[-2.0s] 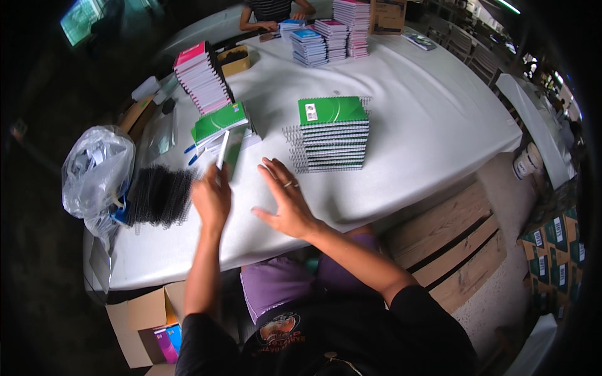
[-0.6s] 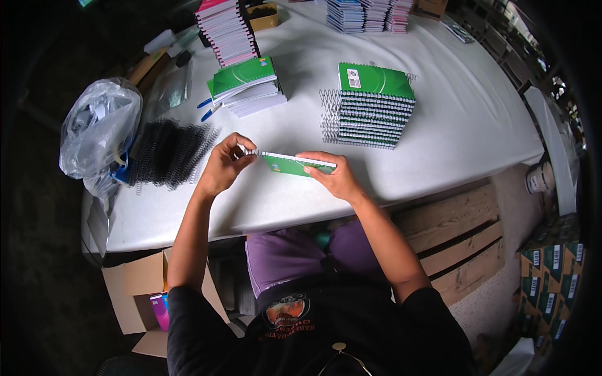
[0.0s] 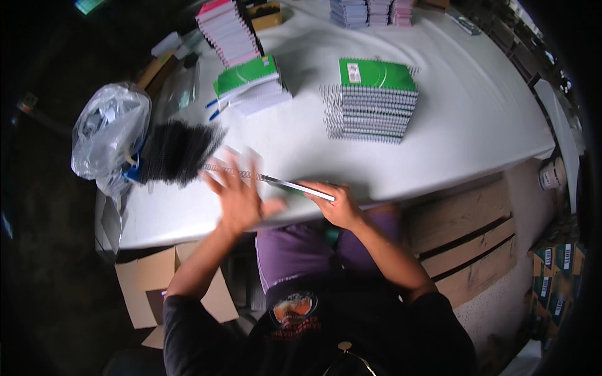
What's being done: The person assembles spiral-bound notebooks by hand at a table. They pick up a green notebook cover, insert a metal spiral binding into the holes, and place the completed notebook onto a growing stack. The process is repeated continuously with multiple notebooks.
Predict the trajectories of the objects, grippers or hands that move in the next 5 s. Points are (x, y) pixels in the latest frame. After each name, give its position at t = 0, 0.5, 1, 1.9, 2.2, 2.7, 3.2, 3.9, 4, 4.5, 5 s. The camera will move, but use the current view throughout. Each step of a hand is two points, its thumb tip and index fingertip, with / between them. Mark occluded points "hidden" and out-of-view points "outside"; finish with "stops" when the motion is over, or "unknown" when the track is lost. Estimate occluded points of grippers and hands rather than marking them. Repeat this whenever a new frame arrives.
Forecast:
green notebook: (298, 189) (304, 201) (302, 203) (299, 189) (341, 79) (376, 70) stops
green notebook: (246, 74) (246, 74) (246, 74) (246, 74) (246, 74) (246, 74) (242, 89) (308, 161) stops
black spiral coil: (237, 174) (257, 183) (255, 178) (258, 187) (358, 53) (382, 58) stops
black spiral coil: hidden hidden hidden hidden hidden hidden hidden hidden hidden (204, 143) (264, 157)
left hand: (281, 204)/(240, 159) (309, 260)/(302, 216) (309, 230)/(279, 173) (303, 194)/(304, 180) (327, 102)/(319, 81) (345, 67)/(331, 66) (232, 114)/(230, 108) (235, 151)/(229, 139) (214, 154)/(204, 147) (204, 140)/(195, 141) (260, 149)/(256, 166)
right hand: (308, 195)/(302, 183) (310, 209)/(297, 194) (298, 203)/(289, 186) (294, 193)/(296, 171) (386, 101)/(393, 83) (412, 75)/(409, 80) (302, 158)/(311, 127) (317, 167)/(309, 151) (313, 164)/(306, 145) (316, 167)/(308, 153) (316, 164)/(309, 150)

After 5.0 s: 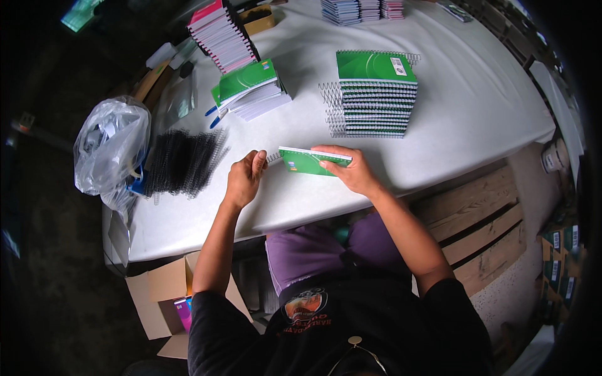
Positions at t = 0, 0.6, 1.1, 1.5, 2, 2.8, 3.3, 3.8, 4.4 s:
green notebook: (313, 162) (312, 161) (306, 192) (302, 213) (298, 205) (302, 184) (299, 182) (326, 192) (388, 44)
black spiral coil: (269, 160) (263, 152) (249, 177) (274, 203) (272, 197) (280, 176) (280, 175) (299, 183) (381, 59)
left hand: (265, 152)/(262, 169) (273, 156)/(270, 139) (302, 213)/(263, 167) (292, 211)/(239, 172) (319, 233)/(289, 186) (320, 192)/(323, 172) (321, 191)/(321, 179) (340, 184)/(342, 174) (343, 59)/(341, 40)
right hand: (322, 164)/(314, 150) (321, 165)/(314, 152) (315, 198)/(309, 186) (305, 212)/(291, 201) (305, 209)/(292, 194) (308, 192)/(302, 186) (303, 190)/(302, 186) (326, 194)/(324, 182) (421, 72)/(412, 53)

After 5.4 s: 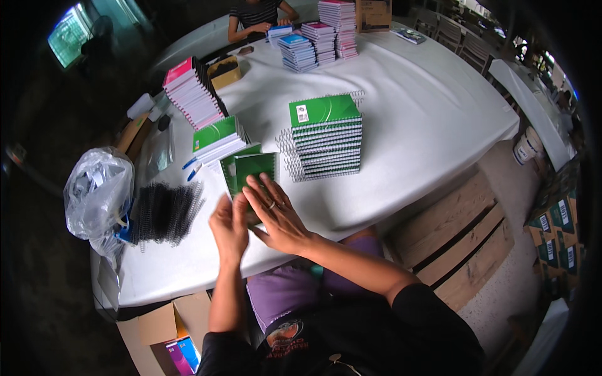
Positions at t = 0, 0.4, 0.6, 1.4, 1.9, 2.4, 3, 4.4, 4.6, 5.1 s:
green notebook: (255, 172) (289, 184) (300, 191) (256, 211) (260, 217) (268, 207) (263, 212) (265, 222) (259, 227) (272, 247)
black spiral coil: hidden hidden hidden hidden hidden (190, 190) (227, 211) (241, 225) (235, 230) (231, 248)
green notebook cover: (230, 169) (177, 120) (230, 127) (210, 136) stops
left hand: (242, 195)/(246, 195) (179, 143)/(172, 130) (229, 145)/(210, 133) (241, 214)/(227, 196) (190, 210)/(183, 202) (183, 196)/(188, 193) (224, 214)/(222, 220) (239, 226)/(231, 219) (241, 223)/(194, 197) (275, 277)/(241, 243)
right hand: (257, 221)/(248, 188) (300, 196)/(297, 188) (306, 202)/(308, 190) (269, 212)/(265, 201) (269, 225)/(257, 216) (276, 212)/(268, 200) (276, 213)/(268, 204) (263, 225)/(253, 216) (264, 229)/(254, 220) (280, 246)/(264, 241)

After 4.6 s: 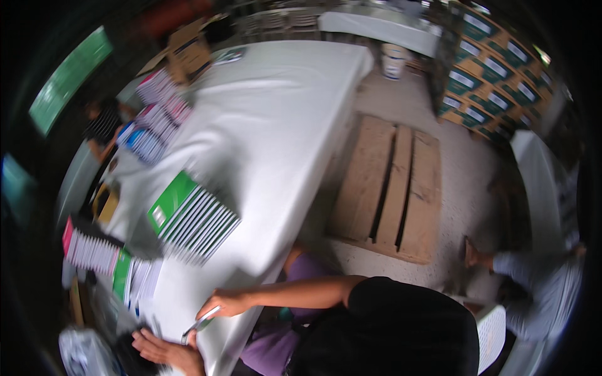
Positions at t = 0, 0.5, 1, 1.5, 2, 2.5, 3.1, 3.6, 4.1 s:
green notebook: (202, 322) (222, 331) (215, 332) (220, 331) (205, 331) (203, 330) (179, 293) (171, 195) (162, 209)
black spiral coil: (183, 339) (195, 353) (185, 346) (186, 343) (185, 342) (186, 341) (164, 285) (166, 182) (155, 198)
left hand: (190, 328)/(144, 333) (249, 347)/(201, 343) (275, 344)/(229, 327) (242, 324)/(196, 316) (227, 323)/(214, 313) (222, 322)/(216, 316) (187, 287)/(143, 287) (173, 203)/(155, 198) (139, 288)/(117, 278)
right hand: (210, 319)/(197, 318) (232, 323)/(216, 329) (227, 324)/(202, 316) (227, 332)/(197, 313) (224, 323)/(194, 297) (220, 323)/(193, 291) (202, 279)/(183, 243) (196, 175)/(204, 152) (194, 235)/(185, 212)

